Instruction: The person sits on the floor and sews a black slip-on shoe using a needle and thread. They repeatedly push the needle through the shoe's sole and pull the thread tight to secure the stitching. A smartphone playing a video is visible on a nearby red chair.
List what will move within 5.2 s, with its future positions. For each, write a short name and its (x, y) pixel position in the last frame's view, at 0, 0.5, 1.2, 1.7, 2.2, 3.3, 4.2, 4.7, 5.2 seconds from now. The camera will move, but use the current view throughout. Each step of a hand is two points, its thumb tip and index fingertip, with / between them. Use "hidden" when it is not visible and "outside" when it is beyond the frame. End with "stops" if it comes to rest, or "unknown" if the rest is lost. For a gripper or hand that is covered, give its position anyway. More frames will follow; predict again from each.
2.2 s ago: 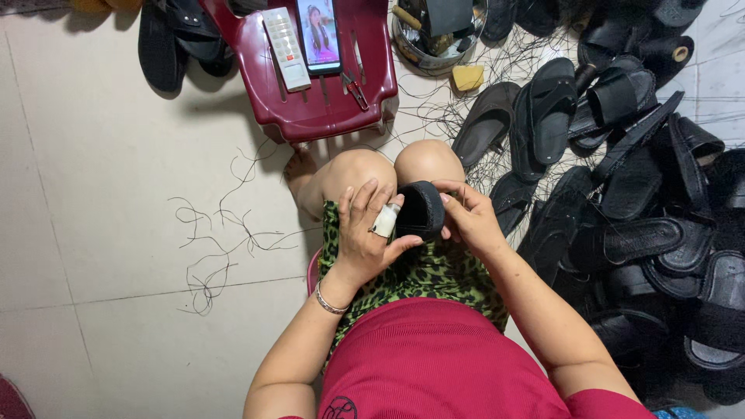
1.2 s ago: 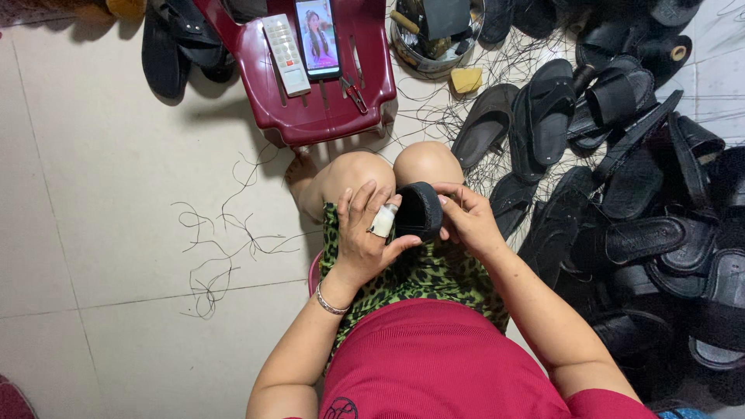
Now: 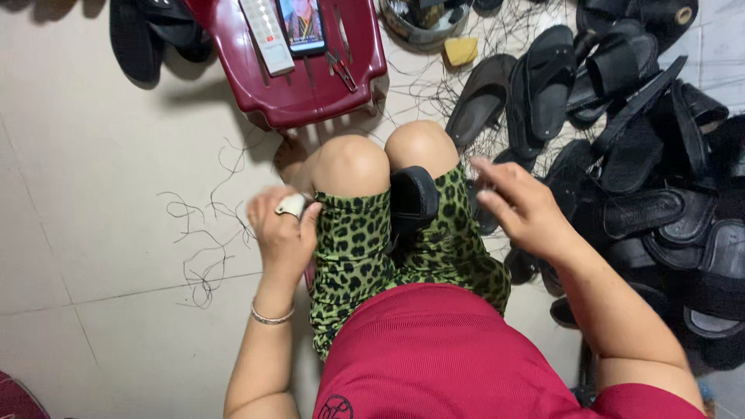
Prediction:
left hand: (319, 203)/(306, 200) (423, 234)/(411, 165) (423, 233)/(410, 166) (422, 233)/(412, 167) (423, 233)/(411, 167) (423, 233)/(411, 167) (424, 233)/(412, 167) (400, 227)/(394, 216) (412, 231)/(391, 176)
right hand: (479, 194)/(474, 161) (461, 228)/(440, 212) (461, 229)/(438, 214) (460, 232)/(440, 217) (462, 231)/(441, 217) (460, 234)/(440, 220) (457, 236)/(440, 222) (469, 224)/(448, 208) (463, 226)/(443, 212)

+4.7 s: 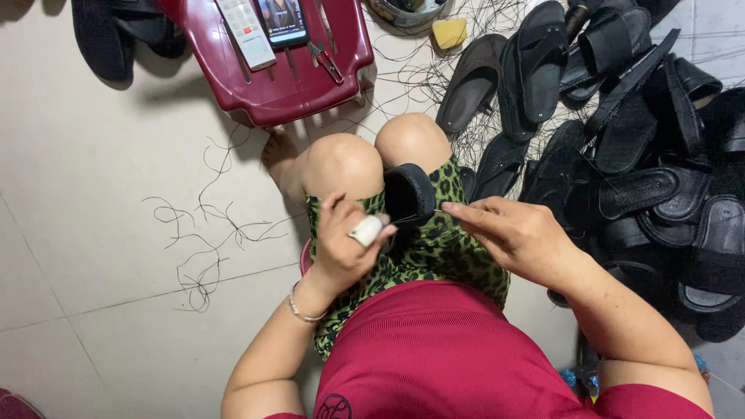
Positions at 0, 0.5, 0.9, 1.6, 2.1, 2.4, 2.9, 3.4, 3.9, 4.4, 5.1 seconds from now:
sewing awl needle: (439, 209) (432, 214) (427, 213) (416, 205) (421, 207) (419, 206) (461, 201) (468, 208) (476, 215) hidden hidden
black sewing thread: (405, 219) (402, 216) (407, 214) (409, 210) (415, 219) (411, 206) (441, 207) (424, 214) (424, 220) (416, 222) (358, 195)
left hand: (396, 228)/(389, 218) (409, 233)/(385, 178) (422, 232)/(407, 164) (426, 222)/(410, 160) (422, 269)/(423, 250) (408, 215)/(411, 193) (429, 209)/(423, 183) (399, 207)/(371, 221) (393, 210)/(366, 229) (371, 229)/(377, 210) (229, 142)/(269, 136)
right hand: (468, 223)/(446, 208) (462, 225)/(440, 212) (458, 227)/(439, 214) (435, 213)/(436, 205) (439, 216)/(429, 188) (437, 216)/(428, 194) (465, 211)/(458, 227) (480, 211)/(491, 228) (460, 228)/(455, 246) (519, 173)/(509, 176) (470, 201)/(465, 243)

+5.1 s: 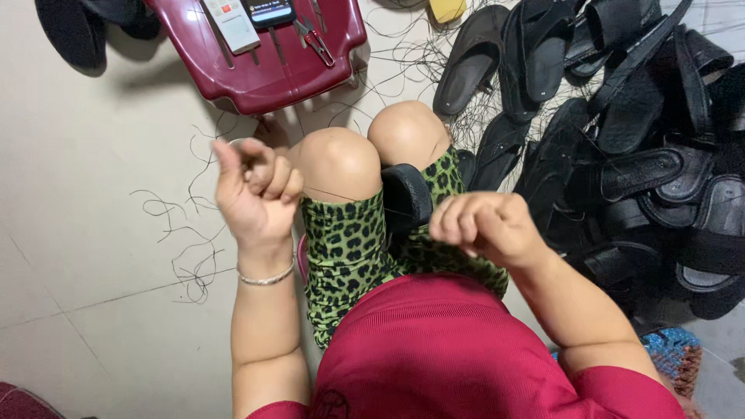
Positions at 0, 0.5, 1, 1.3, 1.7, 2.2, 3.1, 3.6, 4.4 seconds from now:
sewing awl needle: hidden (522, 169) (430, 211) (469, 208) (423, 204) (421, 205) (456, 173) (462, 170) (462, 170)
black sewing thread: (355, 201) (388, 218) (398, 214) (409, 210) (409, 208) (409, 205) hidden hidden hidden
left hand: (212, 145)/(255, 139) (331, 205)/(330, 197) (373, 202)/(328, 169) (427, 228)/(410, 158) (427, 225)/(406, 166) (406, 212)/(401, 212) (273, 66)/(262, 26) (256, 16)/outside (250, 10)/outside
right hand: (476, 208)/(469, 249) (492, 199)/(493, 137) (464, 223)/(442, 209) (477, 224)/(444, 209) (439, 206)/(429, 192) (439, 212)/(427, 193) (449, 174)/(444, 193) stops

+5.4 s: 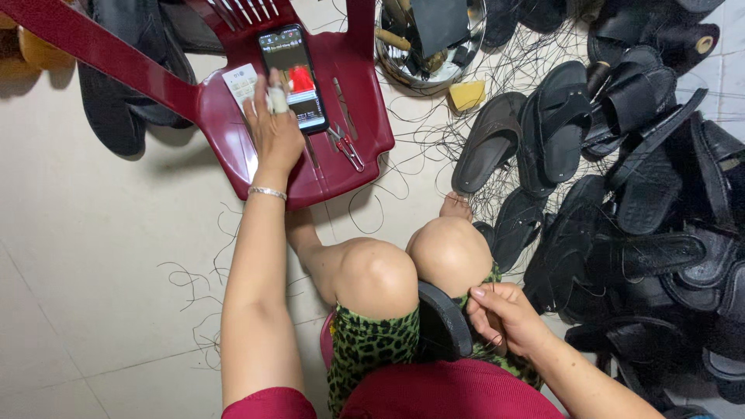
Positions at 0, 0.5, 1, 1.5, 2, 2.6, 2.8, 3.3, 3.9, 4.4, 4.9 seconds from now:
black slip-on shoe: (442, 322) (442, 322) (442, 322) (442, 322) (442, 322) (448, 337) (449, 336) (451, 359) (451, 359) (450, 356) (445, 357)
sewing awl needle: (490, 290) (491, 290) (492, 290) (491, 289) (493, 288) (523, 354) (523, 349) hidden hidden hidden hidden
black sewing thread: hidden hidden hidden hidden hidden (477, 359) (473, 352) (442, 406) outside (485, 341) (462, 385)
left hand: (288, 117)/(273, 70) (286, 125)/(267, 87) (287, 107)/(263, 59) (293, 133)/(278, 97) (341, 211)/(343, 200) (444, 369)/(443, 349) (447, 351)/(441, 339) (413, 414)/(425, 407) outside (428, 374)/(433, 340) (427, 363)/(445, 345)
right hand: (475, 290)/(470, 310) (475, 289)/(470, 309) (475, 290)/(471, 309) (474, 289)/(470, 309) (478, 286)/(468, 301) (492, 362)/(491, 326) (492, 344)/(488, 344) (485, 400)/(467, 390) (452, 378)/(449, 374) (731, 282)/outside (487, 384)/(478, 377)

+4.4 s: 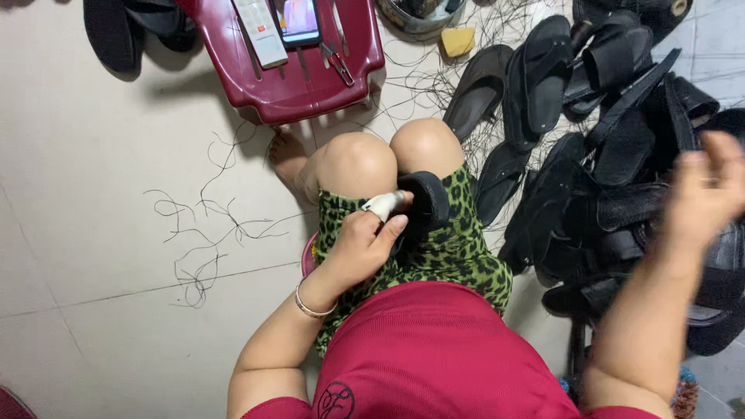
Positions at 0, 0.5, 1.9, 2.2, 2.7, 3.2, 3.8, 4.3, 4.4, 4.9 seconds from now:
black slip-on shoe: (424, 206) (418, 197) (420, 199) (420, 199) (422, 197) (430, 203) (434, 196) (424, 191) stops
sewing awl needle: hidden hidden (537, 171) (514, 181) (479, 196) (448, 209) (441, 199) (431, 200) (433, 202) (437, 201)
black sewing thread: (460, 215) (433, 227) (354, 203) (360, 216) (416, 204) (426, 208) hidden hidden hidden (430, 204)
left hand: (402, 219)/(409, 194) (400, 192)/(418, 180) (243, 185)/(257, 201) (257, 190)/(242, 196) (426, 226)/(409, 164) (436, 227)/(427, 165) (443, 224)/(432, 160) (439, 239)/(439, 214) (437, 237)/(438, 213) (430, 216)/(427, 213)
right hand: (691, 156)/(707, 136) (458, 235)/(451, 234) (506, 174)/(514, 137) (499, 192)/(496, 150) (487, 218)/(465, 193) (480, 226)/(452, 202) (465, 210)/(458, 200) (459, 208)/(456, 201) (457, 210)/(457, 200) (459, 208)/(447, 195)

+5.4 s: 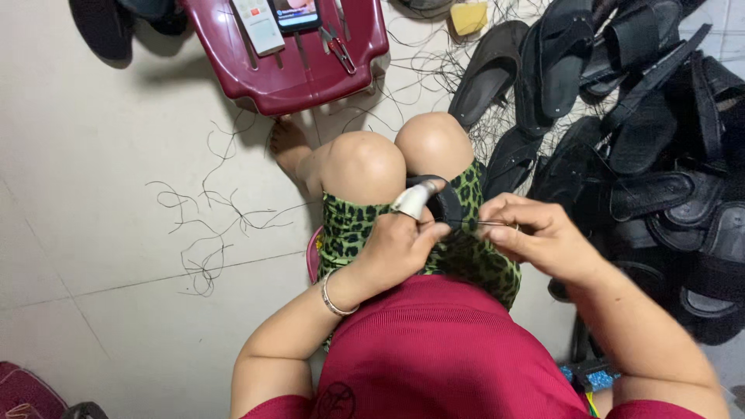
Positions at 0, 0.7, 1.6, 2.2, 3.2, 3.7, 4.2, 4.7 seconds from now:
sewing awl needle: (494, 225) (515, 240) (534, 163) (526, 161) (458, 215) (453, 218) (450, 208) (443, 214)
black sewing thread: (462, 223) (427, 216) (430, 227) (371, 197) (422, 220) (429, 220) stops
left hand: (448, 222)/(443, 194) (404, 204)/(402, 189) (373, 242)/(399, 239) (257, 148)/(300, 145) (393, 210)/(362, 173) (446, 238)/(428, 178) (454, 231)/(428, 174) (441, 255)/(441, 231)
right hand: (489, 233)/(490, 244) (489, 243)/(487, 258) (524, 165)/(535, 176) (505, 166)/(497, 206) (502, 234)/(465, 210) (504, 236)/(458, 212) (491, 226)/(476, 211) (463, 216)/(455, 198)

